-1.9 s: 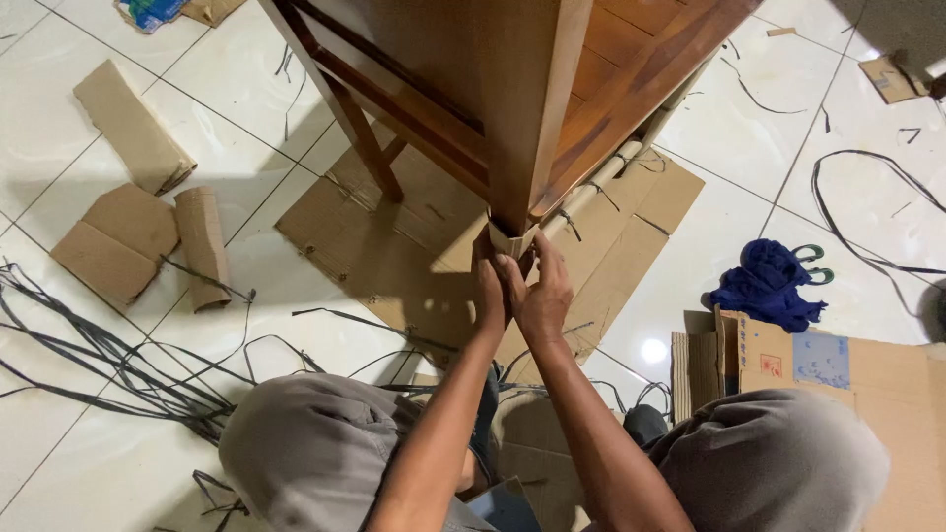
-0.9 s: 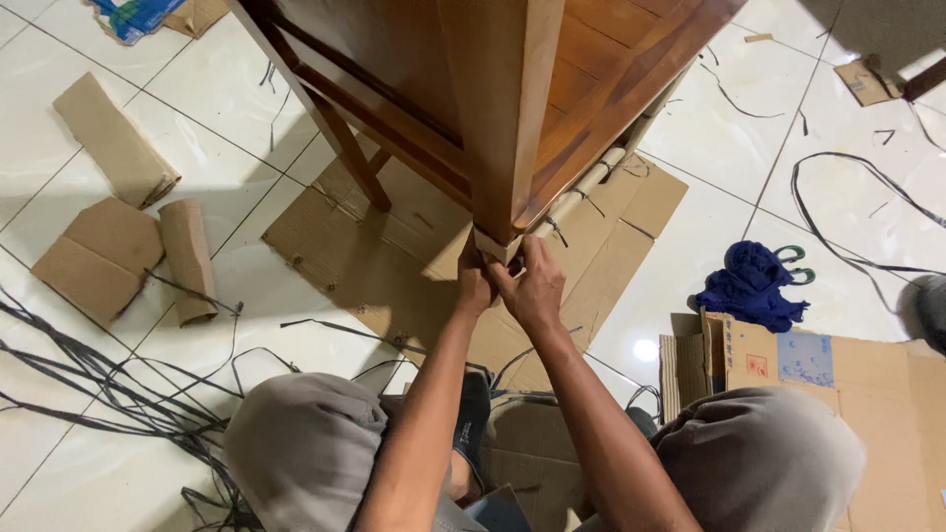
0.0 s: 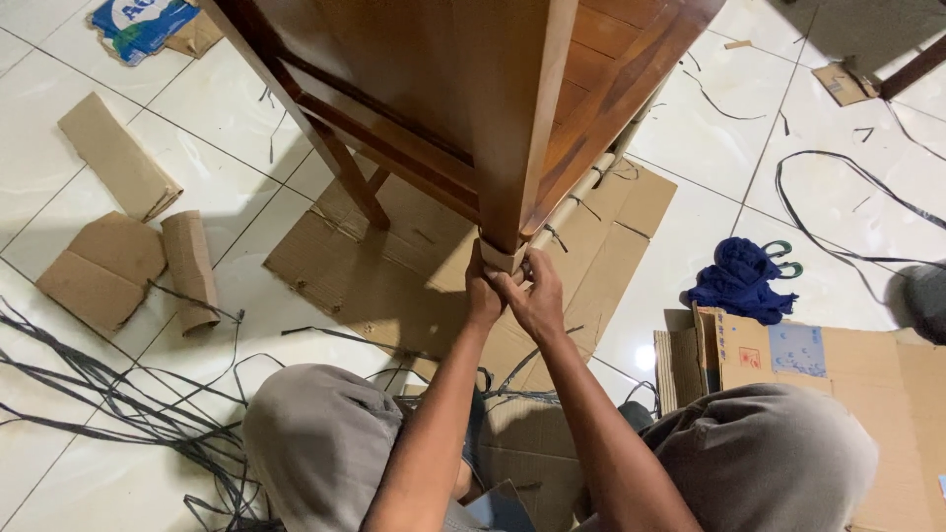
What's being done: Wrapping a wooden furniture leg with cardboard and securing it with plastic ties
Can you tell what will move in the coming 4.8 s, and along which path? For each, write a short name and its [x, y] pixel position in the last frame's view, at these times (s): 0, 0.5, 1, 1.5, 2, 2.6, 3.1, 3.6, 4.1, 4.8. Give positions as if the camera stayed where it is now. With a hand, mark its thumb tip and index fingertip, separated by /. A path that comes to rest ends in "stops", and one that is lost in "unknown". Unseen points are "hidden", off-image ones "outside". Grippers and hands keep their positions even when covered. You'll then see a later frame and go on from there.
folded brown cardboard sleeve: [503, 259] [503, 260] [504, 264] [503, 286] [501, 292] [503, 292] [495, 295] stops
left hand: [510, 259]/[506, 245] [524, 275]/[484, 225] [530, 283]/[464, 237] [521, 310]/[462, 265] [518, 306]/[471, 274] [520, 318]/[467, 286] [478, 350]/[461, 327] [414, 376]/[405, 366] [376, 409]/[372, 401] [358, 418]/[359, 415]
right hand: [493, 273]/[514, 263] [488, 274]/[509, 254] [483, 281]/[520, 244] [496, 306]/[535, 265] [504, 314]/[527, 283] [508, 326]/[537, 306] [491, 382]/[496, 379] [437, 390]/[445, 382] [415, 403]/[421, 398] [382, 359]/[388, 366]

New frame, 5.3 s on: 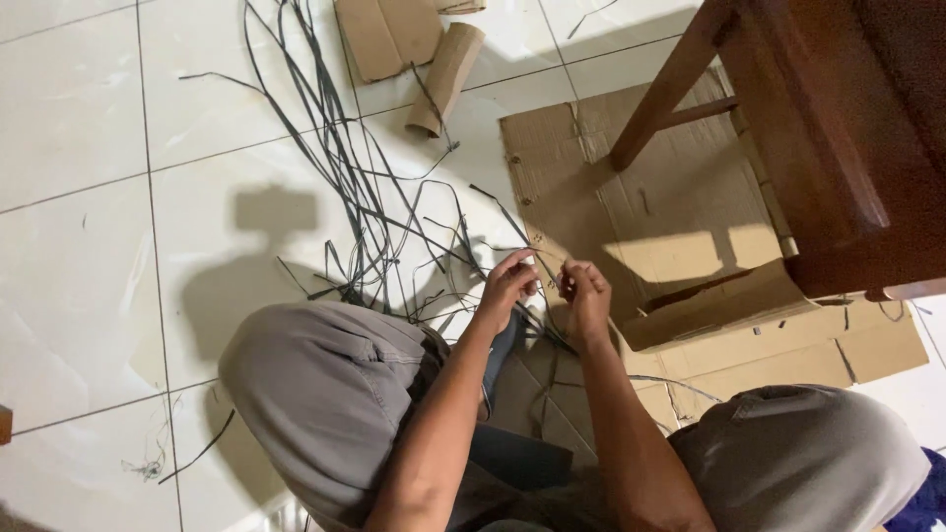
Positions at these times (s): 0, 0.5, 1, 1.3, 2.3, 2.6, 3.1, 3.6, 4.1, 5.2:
folded brown cardboard sleeve: [715, 304] [715, 304] [715, 304] [730, 304] [733, 295] [750, 297] [750, 292] [758, 300] [742, 296] [754, 285]
short black plastic tie: [545, 260] [568, 284] [638, 302] [674, 348] [819, 345] [818, 313] [781, 306] [786, 319] [746, 289] [742, 285]
left hand: [537, 268]/[534, 252] [556, 250]/[554, 253] [641, 305]/[633, 303] [707, 339]/[697, 278] [738, 320]/[734, 267] [758, 322]/[749, 263] [742, 323]/[743, 275] [734, 330]/[748, 264] [738, 246]/[736, 237] [725, 260]/[715, 272]
right hand: [571, 263]/[568, 269] [597, 310]/[593, 319] [648, 307]/[632, 306] [672, 346]/[660, 354] [818, 377]/[800, 377] [805, 315]/[800, 307] [741, 294]/[775, 292] [747, 309]/[767, 311] [742, 305]/[764, 302] [744, 290]/[772, 296]

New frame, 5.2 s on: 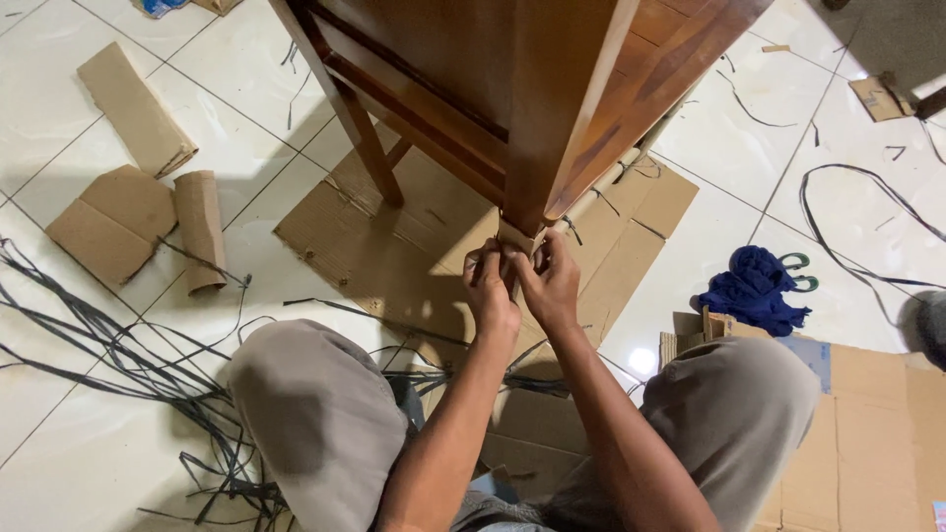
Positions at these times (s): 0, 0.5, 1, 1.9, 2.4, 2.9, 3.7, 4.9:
short black plastic tie: [511, 250] [516, 258] [515, 254] [518, 254] [528, 262] [525, 268] [524, 257] [528, 263]
left hand: [490, 238]/[490, 251] [503, 246]/[499, 254] [499, 247]/[501, 251] [509, 255]/[505, 259] [522, 265]/[523, 269] [525, 273]/[527, 274] [519, 275]/[522, 268] [523, 264]/[523, 267]
right hand: [513, 254]/[532, 246] [540, 253]/[541, 233] [518, 254]/[535, 242] [525, 260]/[536, 235] [541, 265]/[535, 258] [525, 286]/[519, 289] [521, 260]/[522, 267] [530, 275]/[535, 282]

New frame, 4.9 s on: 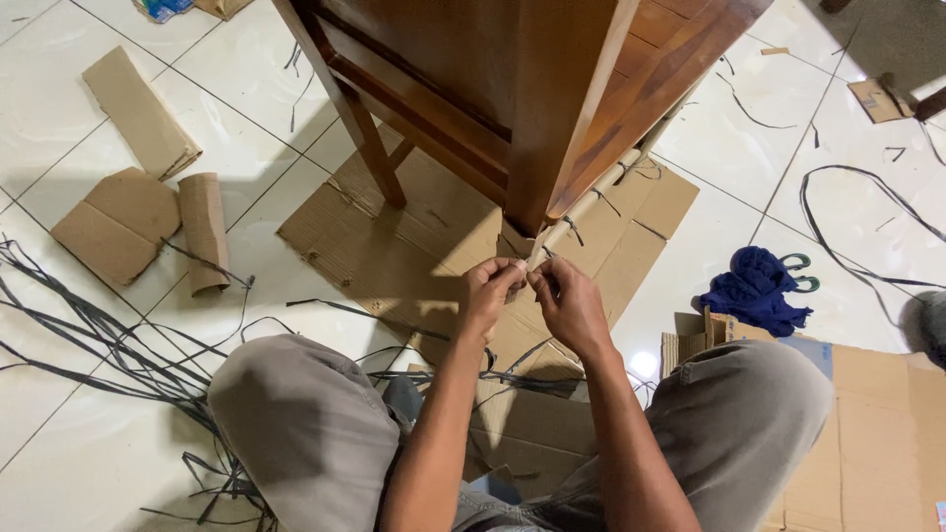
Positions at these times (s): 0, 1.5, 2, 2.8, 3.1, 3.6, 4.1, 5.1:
left hand: [524, 267]/[524, 269] [517, 255]/[517, 261] [518, 254]/[523, 261] [520, 253]/[520, 255] [518, 258]/[517, 253] [524, 271]/[523, 268] [504, 255]/[504, 259] [513, 260]/[519, 265]
right hand: [531, 278]/[536, 284] [526, 265]/[529, 267] [527, 263]/[530, 265] [532, 263]/[528, 262] [528, 264]/[527, 262] [534, 262]/[534, 257] [542, 238]/[550, 233] [540, 255]/[537, 255]

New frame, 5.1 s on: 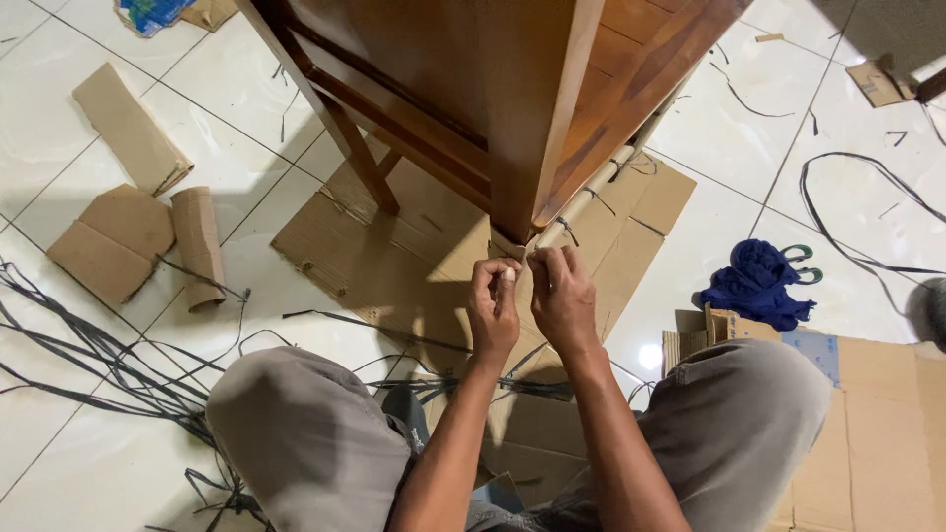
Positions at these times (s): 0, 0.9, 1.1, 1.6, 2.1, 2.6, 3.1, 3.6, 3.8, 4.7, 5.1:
left hand: [508, 269]/[515, 273] [513, 272]/[518, 279] [515, 270]/[518, 275] [516, 266]/[531, 258] [514, 260]/[521, 259] [513, 260]/[521, 258] [514, 258]/[521, 258] [509, 258]/[520, 256] [511, 258]/[515, 255] [512, 259]/[512, 258] [506, 263]/[508, 260]

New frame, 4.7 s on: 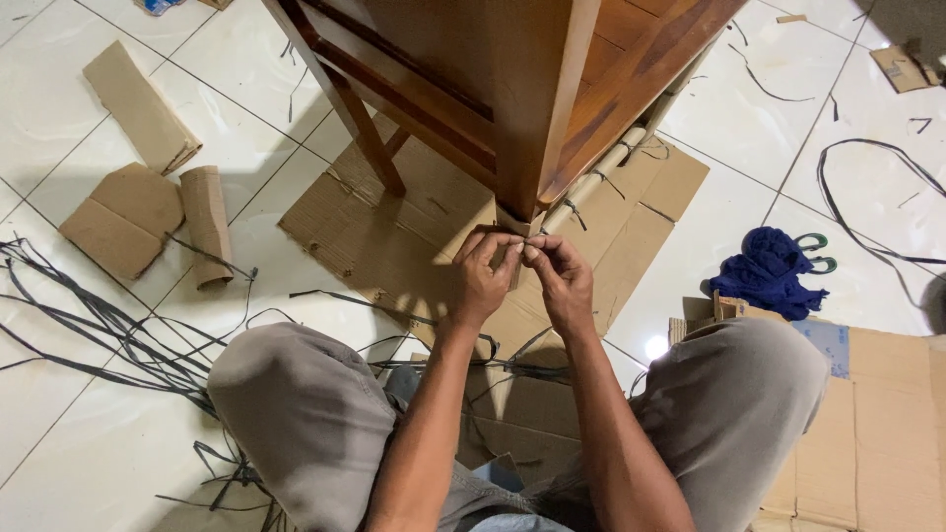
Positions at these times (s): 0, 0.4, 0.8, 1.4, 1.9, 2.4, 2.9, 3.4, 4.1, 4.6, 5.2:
black plastic tie: hidden hidden hidden hidden hidden hidden hidden hidden hidden [259, 456] [292, 398]
left hand: [518, 244]/[518, 242] [512, 247]/[514, 244] [512, 246]/[512, 243] [524, 249]/[509, 246] [513, 255]/[509, 256] [501, 291]/[493, 287] [448, 323]/[443, 321] [373, 369]/[373, 368] [319, 417]/[301, 431] [298, 438]/[276, 451] [298, 385]/[289, 386]
right hand: [530, 251]/[529, 243] [535, 249]/[540, 243] [543, 246]/[554, 245] [523, 274]/[525, 270] [522, 281]/[524, 280] [518, 291]/[519, 295] [467, 322]/[469, 322] [389, 381]/[396, 376] [381, 392]/[392, 385] [380, 392]/[385, 387] [377, 401]/[386, 393]

